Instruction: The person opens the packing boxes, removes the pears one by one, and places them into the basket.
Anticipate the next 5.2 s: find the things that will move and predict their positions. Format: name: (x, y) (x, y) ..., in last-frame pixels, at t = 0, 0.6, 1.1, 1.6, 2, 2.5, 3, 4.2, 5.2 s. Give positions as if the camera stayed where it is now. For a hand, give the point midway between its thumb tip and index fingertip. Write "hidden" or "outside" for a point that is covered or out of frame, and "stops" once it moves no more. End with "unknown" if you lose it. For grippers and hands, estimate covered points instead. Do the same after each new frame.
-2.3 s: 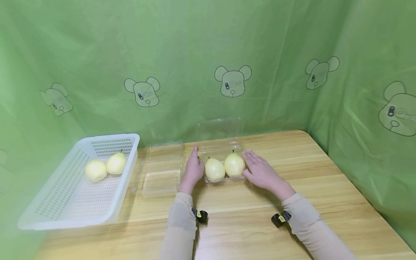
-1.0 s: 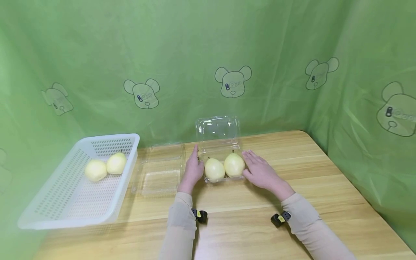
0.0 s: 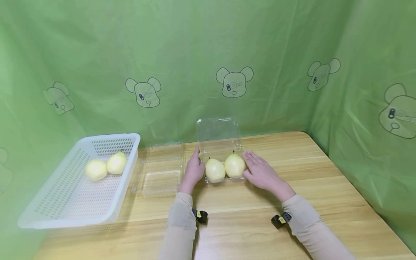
clear plastic clamshell box: (222, 152) (221, 153) (221, 154) (221, 156) (221, 158) (220, 161) stops

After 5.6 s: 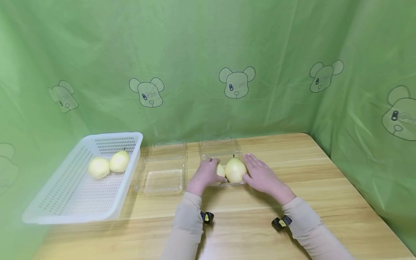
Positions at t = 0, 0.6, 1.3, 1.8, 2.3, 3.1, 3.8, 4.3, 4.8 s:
pale yellow pear: (216, 173) (217, 173) (217, 172) (217, 171) (217, 170) (215, 168) (208, 161) (200, 159) (189, 156)
left hand: (233, 170) (235, 170) (235, 169) (235, 167) (235, 166) (233, 163) (225, 157) (218, 154) (207, 153)

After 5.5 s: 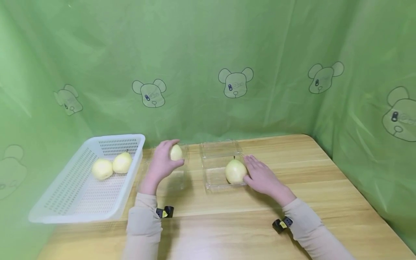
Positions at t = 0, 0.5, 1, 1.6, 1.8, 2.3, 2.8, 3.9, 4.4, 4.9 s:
pale yellow pear: (174, 154) (155, 152) (139, 152) (121, 152) (116, 152) (111, 150) (107, 150) (100, 154) (92, 161) (90, 166)
left hand: (192, 150) (174, 149) (157, 149) (140, 147) (135, 147) (130, 146) (127, 146) (119, 148) (109, 153) (107, 157)

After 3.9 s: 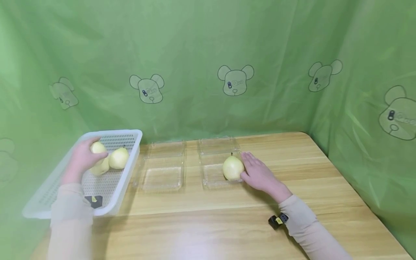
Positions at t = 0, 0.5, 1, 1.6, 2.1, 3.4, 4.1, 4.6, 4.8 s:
pale yellow pear: (96, 150) (89, 158) (86, 163) (85, 167) (87, 171) (93, 174) stops
left hand: (115, 144) (106, 150) (103, 153) (103, 157) (104, 159) (112, 161) (111, 160) (108, 158) (107, 156)

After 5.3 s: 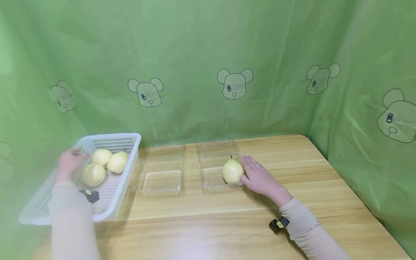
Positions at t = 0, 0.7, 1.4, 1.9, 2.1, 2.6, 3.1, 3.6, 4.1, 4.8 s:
left hand: (96, 149) (91, 141) (104, 135) (111, 133) (117, 133) (145, 132) (167, 129) (180, 129) (205, 135) (228, 146)

